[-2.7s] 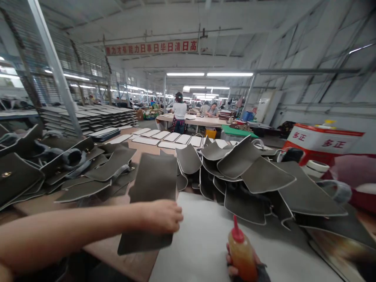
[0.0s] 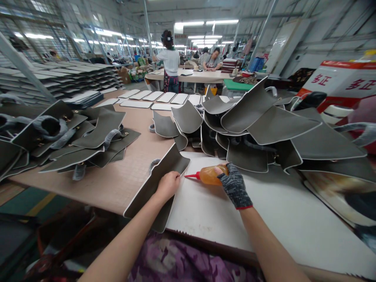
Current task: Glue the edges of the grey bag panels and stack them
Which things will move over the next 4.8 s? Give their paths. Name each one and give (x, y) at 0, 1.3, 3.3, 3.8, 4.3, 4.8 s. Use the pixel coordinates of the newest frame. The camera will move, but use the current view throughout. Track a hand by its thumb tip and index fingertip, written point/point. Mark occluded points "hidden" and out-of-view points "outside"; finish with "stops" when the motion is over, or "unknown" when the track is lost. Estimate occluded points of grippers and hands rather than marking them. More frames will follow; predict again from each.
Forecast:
glue bottle with red nozzle: (210, 175) (207, 209) hidden hidden (227, 191) (227, 192)
grey bag panel with handle: (159, 184) (158, 184) (164, 127) stops
grey bag panel with handle: (101, 129) (101, 129) (94, 129) (98, 129) (136, 124) (132, 193)
left hand: (179, 178)/(181, 179) (180, 177)/(182, 179) (111, 128)/(108, 124) (100, 144)/(98, 142) (75, 99)/(91, 95) (157, 154)/(160, 155)
right hand: (216, 168)/(220, 167) (215, 196)/(216, 198) unknown

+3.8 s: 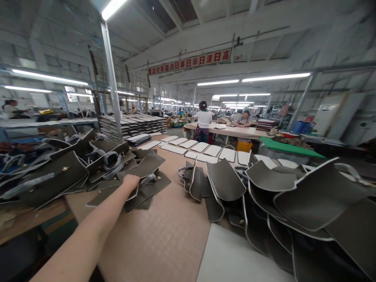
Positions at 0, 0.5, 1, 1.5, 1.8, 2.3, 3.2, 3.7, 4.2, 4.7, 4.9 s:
grey bag panel with handle: (144, 167) (178, 176) (153, 273) (152, 252) (145, 254) (177, 281) stops
left hand: (140, 184)/(140, 180) (146, 153)/(156, 150) (194, 224)/(197, 226) (182, 255)/(175, 253) (184, 255)/(185, 258) outside outside outside outside outside outside

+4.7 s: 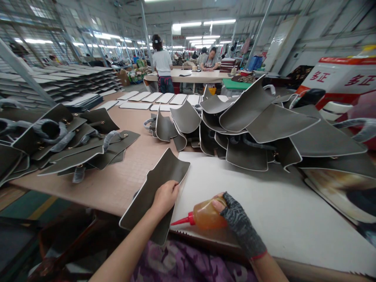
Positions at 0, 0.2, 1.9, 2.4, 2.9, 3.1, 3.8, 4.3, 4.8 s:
glue bottle with red nozzle: (208, 215) (228, 196) hidden hidden (229, 193) (228, 191) (219, 194) (235, 188) (221, 183)
grey bag panel with handle: (155, 193) (156, 193) (160, 126) (167, 118) stops
grey bag panel with handle: (73, 161) (73, 161) (73, 161) (72, 164) (101, 138) (160, 181) (159, 179) (157, 180) (161, 191)
left hand: (178, 185)/(180, 188) (177, 188)/(180, 189) (138, 121)/(137, 115) (79, 172)/(85, 161) (92, 183)/(110, 169) (150, 230)/(162, 222) (178, 190)/(174, 185) (176, 185)/(176, 187) (181, 186)/(182, 189)
right hand: (216, 201)/(217, 203) (236, 188)/(228, 187) unknown

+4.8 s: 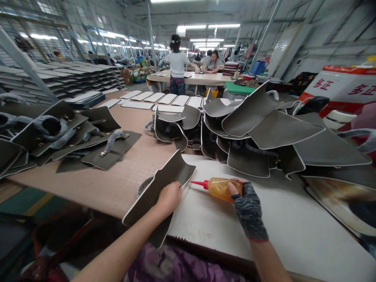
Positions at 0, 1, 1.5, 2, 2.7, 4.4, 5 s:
glue bottle with red nozzle: (222, 189) (218, 187) (216, 204) (210, 221) (244, 192) hidden hidden
grey bag panel with handle: (160, 193) (160, 192) (160, 191) (160, 191) (159, 192) (165, 117) (165, 117)
grey bag panel with handle: (112, 150) (112, 150) (112, 150) (112, 150) (112, 150) (107, 155) (99, 143)
left hand: (181, 189)/(182, 192) (182, 189)/(183, 192) (182, 189)/(184, 192) (182, 189)/(183, 191) (181, 195)/(185, 191) (134, 147)/(135, 143) (102, 132)/(105, 136)
right hand: (232, 184)/(234, 182) (225, 181)/(229, 180) (224, 197)/(226, 196) (219, 211)/(222, 211) (244, 201)/(233, 191) unknown

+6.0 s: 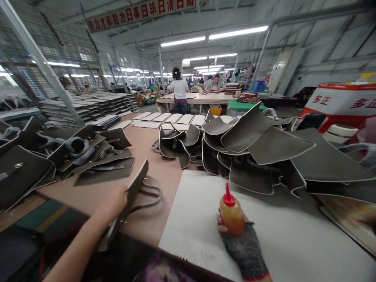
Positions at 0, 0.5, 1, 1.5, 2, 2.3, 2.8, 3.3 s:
glue bottle with red nozzle: (231, 213) (231, 212) (253, 213) (233, 212) (232, 203) (232, 207) (229, 223) (221, 242)
grey bag panel with handle: (126, 202) (172, 205) (172, 213) stops
left hand: (126, 193)/(128, 194) (175, 214)/(181, 212) (192, 215)/(189, 212) (187, 209)/(189, 213) (188, 209)/(190, 212) stops
right hand: (238, 212)/(228, 206) (238, 210)/(229, 208) (267, 212)/(266, 209) (241, 207)/(246, 206) (239, 200)/(245, 199) (238, 201)/(243, 202) (237, 216)/(241, 218) (231, 232)/(235, 234)

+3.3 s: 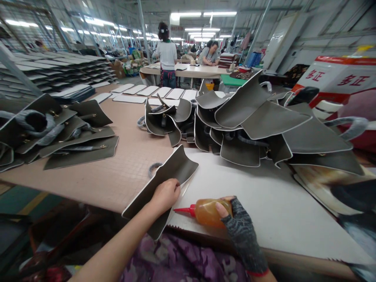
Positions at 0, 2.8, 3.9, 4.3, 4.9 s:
glue bottle with red nozzle: (210, 212) hidden hidden (224, 188) (224, 188)
grey bag panel with handle: (161, 188) (160, 107) stops
grey bag panel: (82, 154) (79, 159) hidden (127, 189) (129, 188)
left hand: (178, 187)/(180, 189) (114, 158)/(99, 150) unknown

